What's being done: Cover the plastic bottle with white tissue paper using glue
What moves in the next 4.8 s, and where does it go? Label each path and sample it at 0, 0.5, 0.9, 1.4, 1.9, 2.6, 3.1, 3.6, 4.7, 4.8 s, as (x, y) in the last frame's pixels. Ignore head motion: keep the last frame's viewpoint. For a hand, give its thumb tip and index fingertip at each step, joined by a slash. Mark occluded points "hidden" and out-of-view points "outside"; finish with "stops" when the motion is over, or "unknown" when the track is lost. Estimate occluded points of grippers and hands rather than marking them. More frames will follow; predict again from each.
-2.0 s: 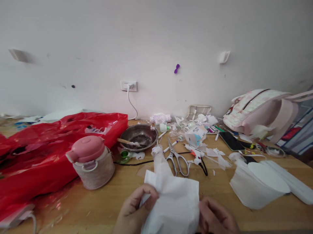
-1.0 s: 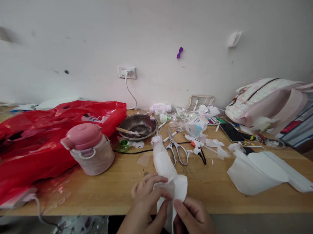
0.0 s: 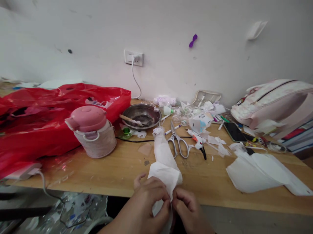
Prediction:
left hand: (166, 203)/(169, 213) (166, 207)/(168, 214) (163, 209)/(168, 215) (166, 209)/(171, 215) (168, 207)/(171, 212) (169, 208)/(173, 218) (168, 207)/(171, 209) (165, 204)/(171, 206) stops
right hand: (168, 199)/(172, 210) (167, 201)/(169, 217) (166, 205)/(169, 217) (168, 200)/(174, 215) (169, 201)/(175, 215) (170, 202)/(171, 216) (171, 202)/(174, 213) stops

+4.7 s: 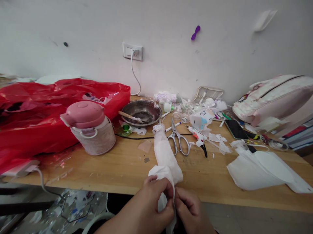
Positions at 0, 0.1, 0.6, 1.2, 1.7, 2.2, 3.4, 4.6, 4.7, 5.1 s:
white tissue sheet: (164, 175) (164, 175) (164, 176) (165, 179) (164, 180) (167, 205) (195, 189) (227, 189) stops
thin white tissue layer: hidden hidden hidden hidden hidden hidden (142, 166) (128, 176) (135, 181) (152, 168)
left hand: (168, 204)/(173, 203) (167, 204)/(172, 203) (167, 203)/(172, 204) (168, 201)/(172, 206) (168, 205)/(172, 209) (164, 188)/(162, 194) (118, 169)/(136, 162) (119, 167)/(128, 146) (123, 171)/(133, 148) (127, 140)/(141, 146)
right hand: (172, 197)/(175, 211) (172, 198)/(175, 211) (171, 196)/(174, 213) (174, 199)/(180, 219) (173, 202)/(174, 206) (176, 193)/(178, 201) (222, 185)/(220, 188) (145, 196)/(153, 154) (124, 205)/(140, 155) (163, 140)/(172, 151)

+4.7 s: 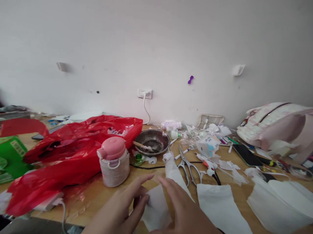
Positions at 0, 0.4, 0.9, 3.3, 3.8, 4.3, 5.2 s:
tissue-covered plastic bottle: (175, 175) (175, 175) (175, 175) (178, 189) (177, 185) (171, 171) (171, 162)
thin white tissue layer: (156, 208) (169, 197) (176, 186) (177, 188) (176, 188) (173, 179) (172, 180)
left hand: (148, 198)/(152, 177) (148, 169)/(157, 175) (166, 173)/(161, 174) (179, 182)/(172, 164) (175, 173)/(165, 164) (171, 158)/(172, 158) (172, 163)/(180, 176)
right hand: (149, 233)/(156, 184) (175, 169)/(184, 180) (186, 166)/(190, 177) (169, 170)/(172, 162) (178, 166)/(173, 162) (183, 159)/(173, 151) (174, 163)/(167, 163)

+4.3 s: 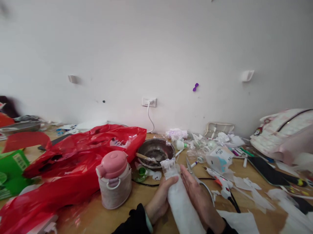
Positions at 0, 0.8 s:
tissue-covered plastic bottle: (180, 201) (180, 194)
left hand: (178, 177)/(179, 176) (179, 184)/(189, 200)
right hand: (193, 178)/(180, 167) (182, 184)/(173, 182)

